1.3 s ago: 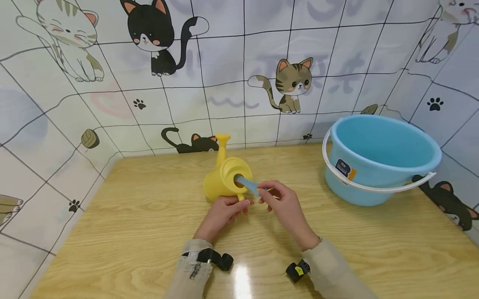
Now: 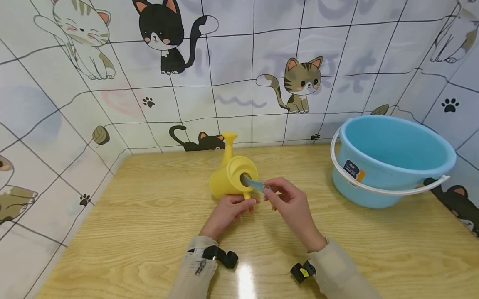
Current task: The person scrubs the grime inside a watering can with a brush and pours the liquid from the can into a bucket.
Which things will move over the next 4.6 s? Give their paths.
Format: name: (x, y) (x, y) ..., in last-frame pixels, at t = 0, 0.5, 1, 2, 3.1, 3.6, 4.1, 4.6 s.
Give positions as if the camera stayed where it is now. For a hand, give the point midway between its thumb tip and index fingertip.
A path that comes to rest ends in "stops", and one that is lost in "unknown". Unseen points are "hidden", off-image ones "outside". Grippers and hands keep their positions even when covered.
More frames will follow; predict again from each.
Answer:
right hand: (268, 188) (264, 191) (265, 192) (260, 199) (266, 188) (277, 181) stops

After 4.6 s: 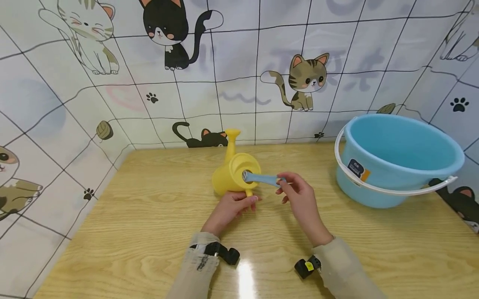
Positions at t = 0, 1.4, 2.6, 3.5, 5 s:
blue scrub brush: (263, 179) (261, 185) (260, 183) (258, 183) (257, 186)
right hand: (282, 178) (271, 187) (274, 188) (271, 188) (267, 195)

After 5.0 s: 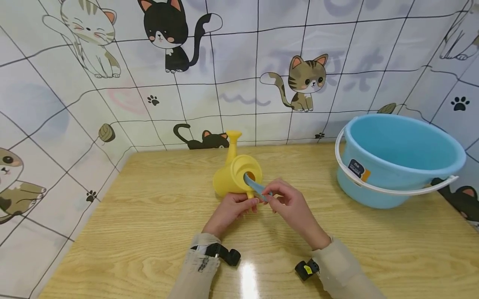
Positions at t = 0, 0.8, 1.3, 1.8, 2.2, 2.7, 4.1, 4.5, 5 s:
right hand: (267, 196) (264, 194) (266, 190) (273, 184) (273, 183) (276, 183) (275, 186) (275, 185) (266, 197)

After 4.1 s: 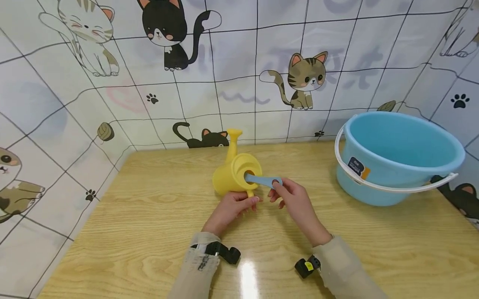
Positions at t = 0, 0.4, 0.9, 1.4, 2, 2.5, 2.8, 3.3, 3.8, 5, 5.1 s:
right hand: (275, 185) (275, 184) (266, 195) (268, 190) (274, 180) (271, 181) (270, 183) (276, 180) (275, 181) (274, 189) (274, 190)

